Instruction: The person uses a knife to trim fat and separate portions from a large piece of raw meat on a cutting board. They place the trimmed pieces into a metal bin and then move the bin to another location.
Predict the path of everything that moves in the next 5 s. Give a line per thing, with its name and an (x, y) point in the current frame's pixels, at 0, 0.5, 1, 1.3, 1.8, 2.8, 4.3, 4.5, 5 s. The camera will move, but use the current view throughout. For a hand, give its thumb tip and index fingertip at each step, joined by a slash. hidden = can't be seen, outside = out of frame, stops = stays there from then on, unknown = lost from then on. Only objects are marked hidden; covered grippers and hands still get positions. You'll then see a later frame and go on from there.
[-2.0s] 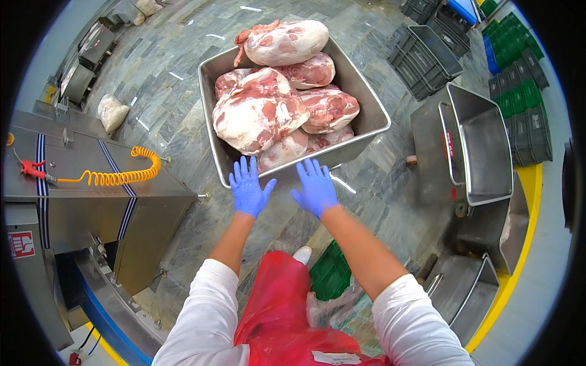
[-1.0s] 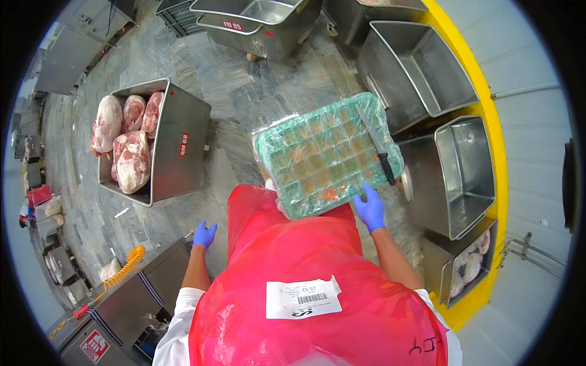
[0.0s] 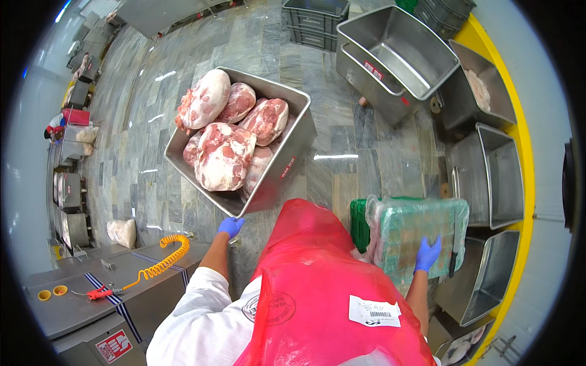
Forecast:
large pale raw ham with ragged end: (205, 99) (205, 99) (205, 99) (205, 99) (205, 99) (213, 106) (215, 91) (201, 94) (189, 137)
left hand: (244, 219)/(237, 222) (247, 217)/(243, 227) (254, 219)/(256, 227) (257, 229)/(256, 238) (307, 198)/(312, 203) (227, 136)/(226, 147) (208, 123)/(212, 126) (204, 124)/(207, 130) (186, 153)/(188, 170)
right hand: (425, 238)/(438, 234) (406, 191)/(413, 185) (369, 96)/(371, 91) (336, 66)/(334, 61) (322, 54)/(322, 53) (214, 83)/(220, 91) (206, 65)/(205, 76) (182, 74)/(184, 85) (178, 163)/(175, 166)

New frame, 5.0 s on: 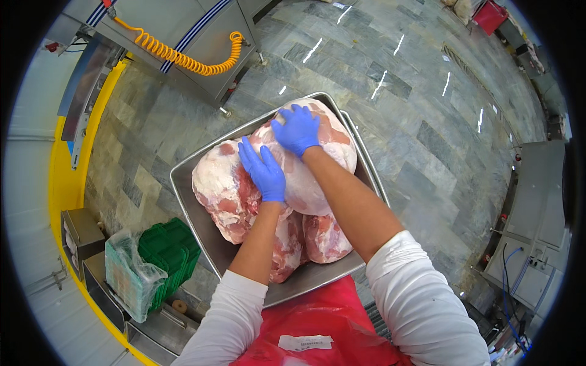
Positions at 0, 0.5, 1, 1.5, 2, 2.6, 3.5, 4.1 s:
large pale raw ham with ragged end: (307, 157) (306, 161) (295, 175) stops
left hand: (273, 147)/(248, 138) (247, 158)/(231, 142) (221, 333)/(211, 332) (183, 309)/(179, 304) (185, 321)/(187, 320) unknown
right hand: (280, 120)/(289, 109) (308, 171)/(323, 141) (348, 258)/(352, 244) (245, 238)/(244, 218) (191, 238)/(185, 218) (160, 183)/(161, 167) (94, 184)/(95, 181) (89, 186)/(91, 184)

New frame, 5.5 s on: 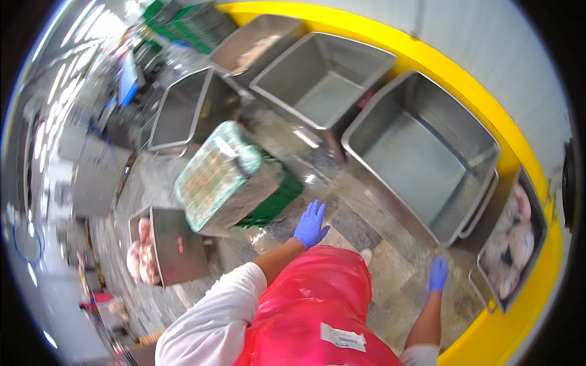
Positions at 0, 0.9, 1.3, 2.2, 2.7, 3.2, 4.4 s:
empty steel wheeled bin: (419, 156) (427, 152) (426, 161) (418, 198) (401, 233) (395, 265) (406, 325)
left hand: (327, 228)/(321, 204) (412, 225)/(402, 210) (393, 212)/(383, 205) (359, 179)/(357, 174) (348, 201)/(359, 189) (386, 198)/(389, 179) (409, 275)/(419, 260)
right hand: (435, 261)/(440, 257) (448, 219)/(447, 227) (422, 230)/(423, 239) (339, 230)/(349, 233) (330, 291)/(334, 289) (340, 339)/(346, 346) outside

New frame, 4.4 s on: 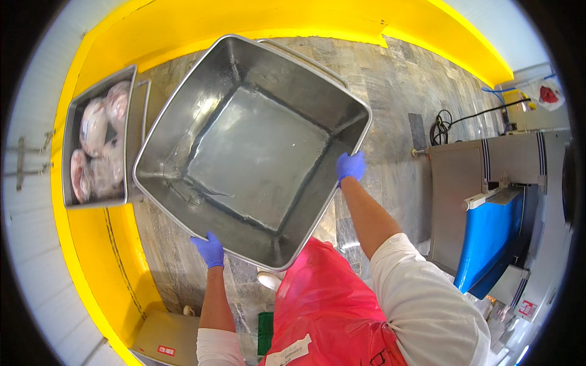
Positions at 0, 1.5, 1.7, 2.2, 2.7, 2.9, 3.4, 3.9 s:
empty steel wheeled bin: (252, 154) (337, 114) (351, 121) (374, 135) (394, 165) (399, 168) (402, 183) (400, 215)
left hand: (207, 233)/(189, 236) (246, 92)/(236, 79) (265, 90)/(256, 75) (310, 91)/(305, 80) (358, 110)/(354, 103) (370, 113)/(366, 105) (381, 124)/(382, 109) (400, 146)/(404, 131)
right hand: (345, 154)/(353, 155) (359, 197)/(360, 206) (365, 205)/(365, 213) (363, 227)/(363, 234) (344, 224)/(347, 235) (341, 218)/(339, 233) (357, 220)/(353, 231) (367, 235)/(359, 246)

